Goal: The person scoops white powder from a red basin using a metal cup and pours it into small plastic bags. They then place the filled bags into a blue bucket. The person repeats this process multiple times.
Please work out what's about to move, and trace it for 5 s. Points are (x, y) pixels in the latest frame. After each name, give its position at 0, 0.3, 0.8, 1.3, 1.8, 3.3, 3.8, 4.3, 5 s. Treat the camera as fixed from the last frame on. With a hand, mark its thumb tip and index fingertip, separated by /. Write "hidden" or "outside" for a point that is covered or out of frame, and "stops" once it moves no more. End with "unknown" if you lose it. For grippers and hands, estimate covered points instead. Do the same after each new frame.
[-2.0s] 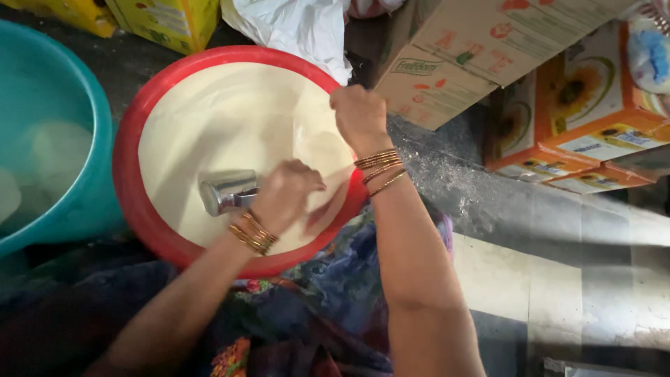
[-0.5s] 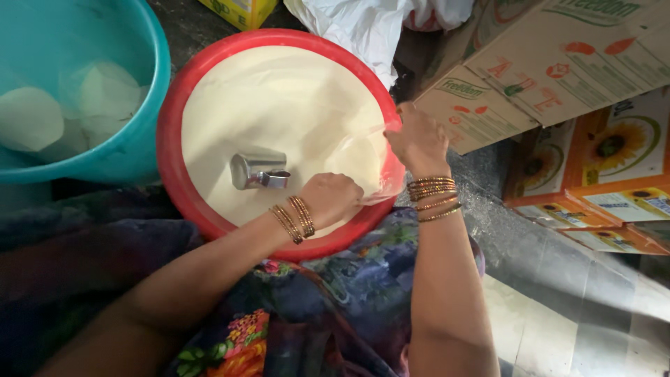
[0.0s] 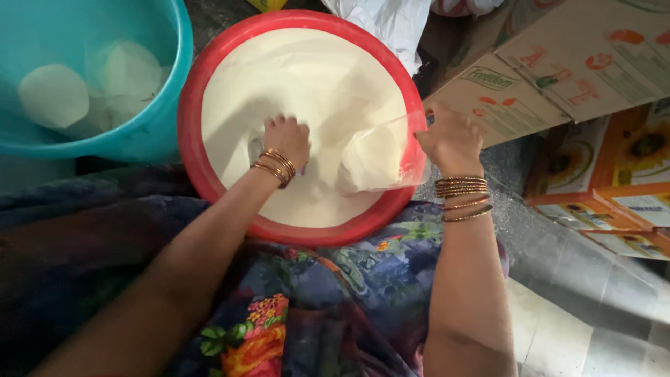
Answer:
steel cup with handle: (262, 149) (276, 155) (305, 140) (348, 96) (375, 95) (286, 174) stops
clear plastic bag of white powder: (377, 157) (376, 157) (376, 163) (375, 161) (380, 168) (374, 154) (361, 148) (326, 133) (330, 121)
left hand: (306, 145)/(300, 137) (307, 170)/(304, 168) (294, 132)/(290, 135) (358, 142)/(350, 126) (372, 158)/(374, 159) (365, 189)/(361, 189) (339, 164)/(335, 168) (292, 94)/(302, 102) (309, 89)/(314, 90)
right hand: (419, 133)/(428, 112) (420, 133)/(426, 112) (420, 137)/(426, 117) (418, 136)/(422, 123) (425, 131)/(420, 131) (404, 115)/(398, 113) (387, 123)/(402, 94) (392, 96)/(382, 99) (416, 81)/(401, 83)

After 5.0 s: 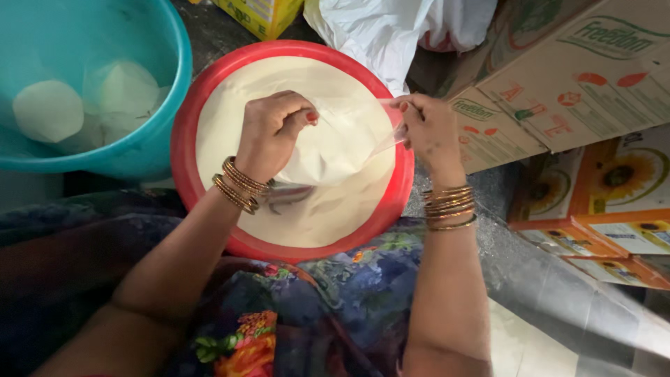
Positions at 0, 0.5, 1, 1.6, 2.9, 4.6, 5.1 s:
clear plastic bag of white powder: (329, 142) (307, 120) (304, 119) (310, 101) outside (108, 62) (108, 62)
left hand: (309, 114)/(314, 116) (266, 77)/(275, 88) (231, 62)/(243, 60) (270, 64)/(292, 83) outside outside outside
right hand: (407, 106)/(394, 108) (322, 182)/(326, 142) (306, 192)/(307, 179) (309, 218)/(296, 197) (304, 200)/(297, 193) (312, 187)/(299, 160) (317, 185)/(306, 159)

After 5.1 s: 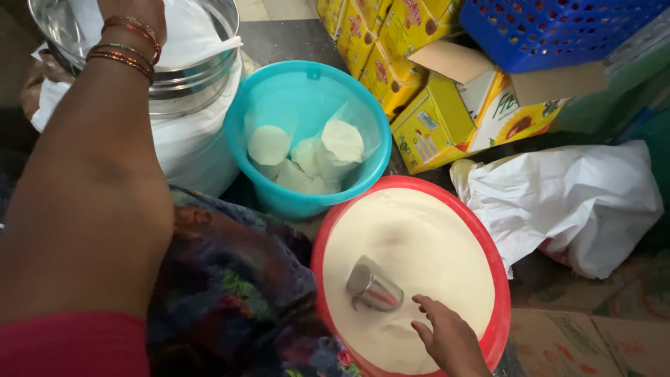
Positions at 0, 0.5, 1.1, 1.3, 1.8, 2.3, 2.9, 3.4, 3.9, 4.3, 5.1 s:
empty clear plastic bag: hidden (342, 63) (500, 234) (502, 262) (494, 307) (499, 293) (434, 312) (427, 300) (426, 303) stops
left hand: (151, 23)/(147, 22) (373, 26)/(373, 26) (515, 222)/(504, 221) (509, 248)/(499, 248) (498, 302)/(503, 276) (470, 267)/(476, 237) (492, 303)/(449, 277) (487, 320)/(451, 292) (486, 322)/(447, 293) (478, 324)/(448, 296) (473, 326)/(446, 299)
right hand: (413, 324)/(416, 295) (416, 314)/(419, 294) (498, 303)/(501, 289) (501, 302)/(496, 287) (515, 312)/(508, 303) (512, 317)/(505, 315) (474, 313)/(481, 298) (466, 310)/(471, 300) (460, 312)/(465, 300) (456, 314)/(464, 300) (453, 314)/(459, 300)

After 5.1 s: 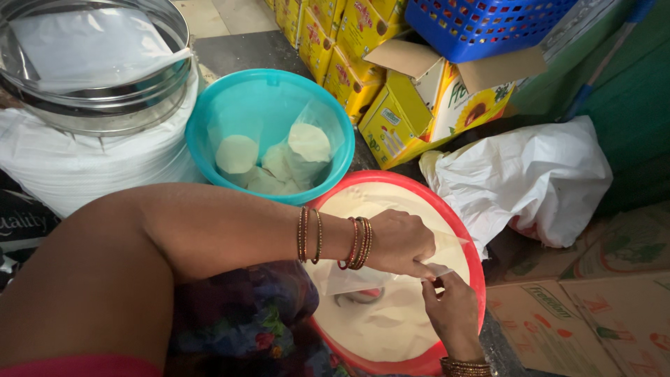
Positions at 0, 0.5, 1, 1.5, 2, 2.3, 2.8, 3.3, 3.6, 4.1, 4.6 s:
empty clear plastic bag: (389, 273) (389, 273) (389, 273) (393, 274) (407, 272) (406, 280) (411, 281) (455, 275) (448, 265) (571, 273) (457, 235)
left hand: (429, 279)/(404, 260) (429, 279)/(404, 260) (428, 279)/(406, 260) (427, 278)/(407, 259) (425, 270)/(411, 267) (420, 271)/(416, 274) (443, 243)/(431, 240) (440, 245)/(453, 221) (449, 245)/(444, 230) (422, 266)/(423, 245) (434, 254)/(434, 249)
right hand: (424, 279)/(429, 265) (423, 280)/(427, 266) (423, 280)/(428, 271) (421, 289)/(455, 251) (439, 266)/(431, 260) (439, 269)/(428, 264) (490, 252)/(486, 250) (511, 267)/(511, 270) (502, 256)/(498, 255) (547, 263)/(552, 267) (446, 251)/(452, 250)

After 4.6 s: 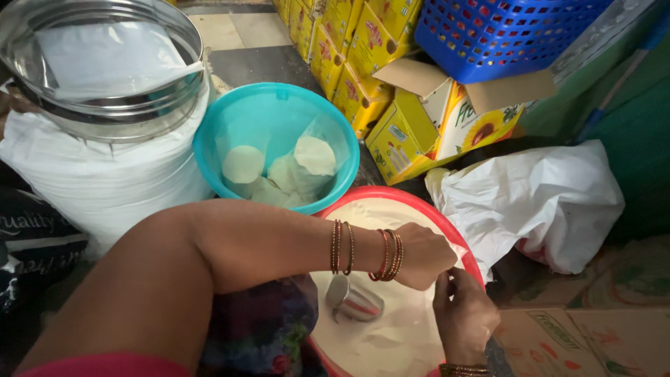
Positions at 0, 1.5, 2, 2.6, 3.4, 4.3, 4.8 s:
steel cup with handle: (354, 299) (354, 299) (354, 299) (354, 299) (354, 299) (347, 300) (372, 284)
empty clear plastic bag: (454, 258) (447, 240) (450, 246) (456, 275) (497, 300) (478, 305) (477, 302)
left hand: (432, 274)/(432, 270) (434, 299)/(447, 292) (419, 255)/(455, 246) (421, 257)/(438, 247) (378, 272)/(373, 271) (326, 312)/(341, 281) (358, 297)/(377, 276)
right hand: (442, 272)/(449, 271) (426, 275)/(440, 259) (458, 282)/(469, 270) (486, 312)/(495, 270) (515, 320)/(523, 285) (512, 324)/(515, 286) (506, 313)/(512, 281)

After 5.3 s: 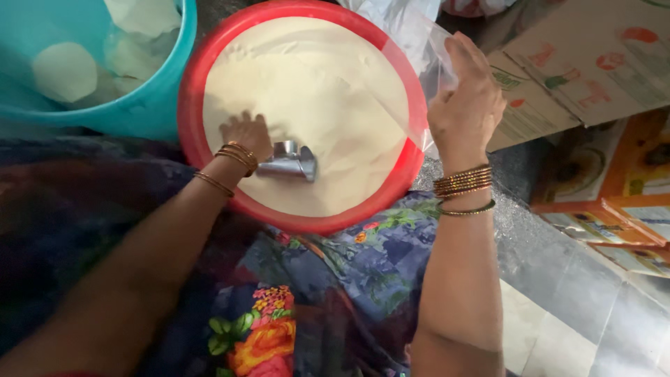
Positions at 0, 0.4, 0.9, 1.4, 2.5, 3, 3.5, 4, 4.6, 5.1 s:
steel cup with handle: (285, 162) (297, 166) (253, 81) (271, 140) (316, 161) (304, 177) (292, 170) (303, 173) (318, 170) (321, 166)
empty clear plastic bag: (414, 84) (398, 84) (395, 80) (390, 81) (408, 89) (478, 112) (536, 206) (540, 199) (537, 201) (521, 183)
left hand: (275, 140)/(263, 130) (309, 162)/(293, 152) (298, 118)/(297, 121) (299, 166)/(300, 164) (299, 152)/(295, 152) (298, 159)/(293, 156) (351, 178)/(353, 161) (345, 173)/(336, 175) (313, 163)/(309, 152) (310, 165)/(300, 148)
right hand: (454, 90)/(450, 43) (441, 87)/(432, 40) (439, 82)/(427, 34) (431, 85)/(419, 38) (446, 100)/(440, 53) (509, 147)/(532, 97) (537, 241)/(574, 213) (544, 234)/(581, 208) (539, 237)/(579, 206) (527, 221)/(563, 185)

